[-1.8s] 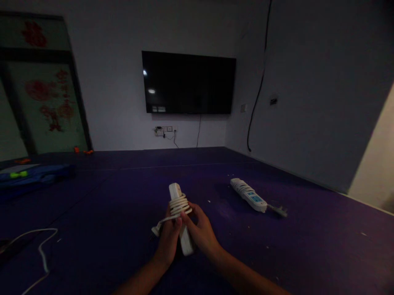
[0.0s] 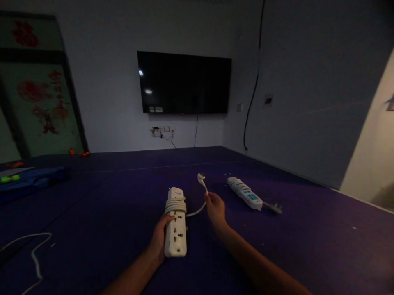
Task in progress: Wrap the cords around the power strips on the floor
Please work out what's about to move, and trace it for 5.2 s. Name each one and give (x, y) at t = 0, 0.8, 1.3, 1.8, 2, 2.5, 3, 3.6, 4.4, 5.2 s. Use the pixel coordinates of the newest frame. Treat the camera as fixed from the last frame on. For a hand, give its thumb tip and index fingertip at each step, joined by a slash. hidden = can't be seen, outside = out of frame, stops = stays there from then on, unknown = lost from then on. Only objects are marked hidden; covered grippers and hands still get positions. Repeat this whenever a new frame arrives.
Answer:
white power strip with white cord: (176, 222) (175, 222) (178, 224) (176, 222) (175, 222) (174, 218) (173, 218) (168, 217) (170, 220) (172, 221)
right hand: (206, 194)/(204, 194) (204, 199)/(203, 205) (206, 199)/(203, 204) (191, 216)/(185, 218) (189, 222)/(182, 221) (189, 211)/(184, 211) (190, 206)/(186, 207) (193, 202)/(189, 203) (199, 198)/(195, 198) (185, 215)/(180, 208)

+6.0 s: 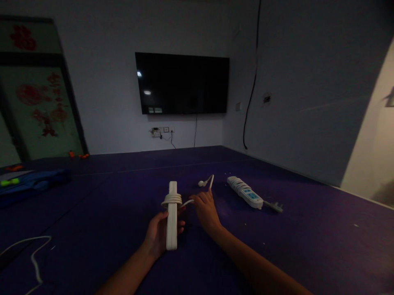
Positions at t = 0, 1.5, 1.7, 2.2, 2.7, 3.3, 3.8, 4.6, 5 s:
white power strip with white cord: (172, 215) (171, 219) (173, 221) (173, 216) (170, 217) (171, 217) (163, 215) (172, 218) (171, 220)
left hand: (170, 212)/(178, 207) (173, 215)/(179, 213) (176, 219)/(178, 215) (169, 207)/(177, 207) (168, 207)/(177, 210) (176, 217)/(180, 210) (168, 214)/(170, 206) (175, 219)/(185, 216) (172, 217)/(182, 213)
right hand: (194, 202)/(188, 200) (193, 206)/(186, 196) (186, 214)/(182, 213) (191, 204)/(189, 207) (198, 198)/(194, 200) (205, 193)/(202, 194) (196, 205)/(194, 209) (191, 212)/(182, 206) (187, 214)/(186, 215)

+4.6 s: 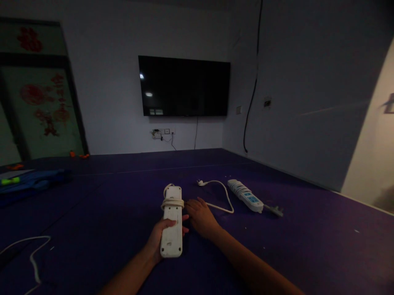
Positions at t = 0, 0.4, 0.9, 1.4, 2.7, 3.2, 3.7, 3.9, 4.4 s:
left hand: (175, 222)/(186, 219) (173, 219)/(183, 215) (168, 216)/(175, 214) (165, 211)/(178, 210) (166, 212)/(177, 214) (166, 210)/(178, 211) stops
right hand: (191, 215)/(182, 208) (188, 217)/(186, 218) (190, 208)/(189, 210) (193, 204)/(192, 209) (192, 203)/(194, 214) (210, 194)/(206, 192) (222, 190)/(227, 197) (214, 194)/(222, 197) (202, 201)/(200, 206)

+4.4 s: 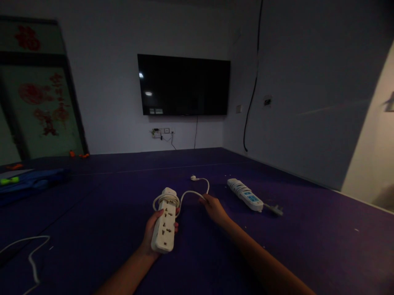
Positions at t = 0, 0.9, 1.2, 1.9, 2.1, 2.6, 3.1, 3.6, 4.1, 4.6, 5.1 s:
left hand: (165, 210)/(176, 209) (165, 210)/(179, 210) (166, 210)/(179, 209) (166, 211)/(177, 208) (166, 210)/(177, 208) (165, 210)/(177, 210) (166, 209)/(178, 210) (165, 211)/(177, 212) (167, 212)/(177, 217) (169, 214)/(181, 218) (167, 212)/(179, 212)
right hand: (201, 200)/(200, 205) (219, 196)/(215, 194) (227, 195)/(225, 197) (212, 204)/(210, 206) (202, 208)/(198, 207) (197, 220)/(195, 219) (195, 205)/(194, 204) (214, 200)/(212, 201) (202, 203)/(193, 192) (186, 219)/(181, 214) (185, 214)/(181, 216)

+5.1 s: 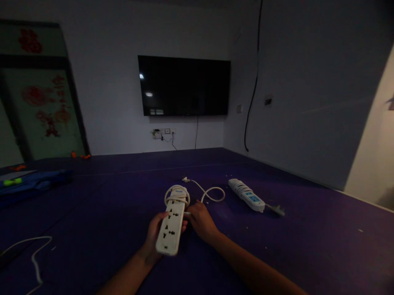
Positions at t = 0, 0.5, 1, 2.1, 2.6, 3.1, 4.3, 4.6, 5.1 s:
left hand: (169, 213)/(180, 213) (173, 211)/(180, 214) (175, 211)/(172, 202) (176, 217)/(175, 209) (172, 216)/(176, 214) (172, 216)/(177, 214) (177, 221)/(179, 209) (178, 222)/(181, 213) (172, 215)/(181, 213)
right hand: (187, 214)/(182, 217) (192, 208)/(189, 211) (192, 207)/(190, 211) (192, 208)/(190, 212) (194, 210)/(194, 218) (196, 209)/(193, 213) (195, 208)/(192, 207) (195, 207)/(193, 207) (196, 204)/(194, 204)

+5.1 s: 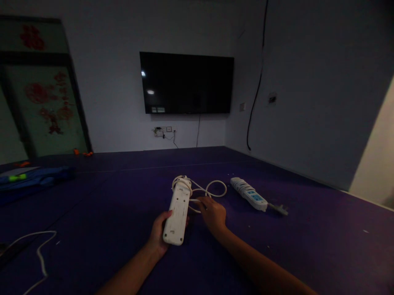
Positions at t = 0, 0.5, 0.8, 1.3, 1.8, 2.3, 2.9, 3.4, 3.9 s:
white power strip with white cord: (178, 211) (177, 209) (180, 209) (173, 211) (173, 213) (176, 215) (180, 220) (173, 213) (175, 214)
left hand: (174, 212)/(182, 210) (172, 209)/(177, 208) (176, 209)/(171, 200) (168, 203)/(180, 205) (175, 213)/(181, 209) (175, 217)/(186, 211) (180, 224)/(190, 215) (173, 215)/(184, 209) (174, 217)/(182, 210)
right hand: (198, 202)/(196, 202) (199, 200)/(197, 200) (202, 198)/(199, 198) (199, 200)/(196, 200) (199, 200)/(197, 199) (200, 200)/(199, 200) (205, 196)/(203, 199) (207, 196)/(204, 197) (205, 197)/(205, 185)

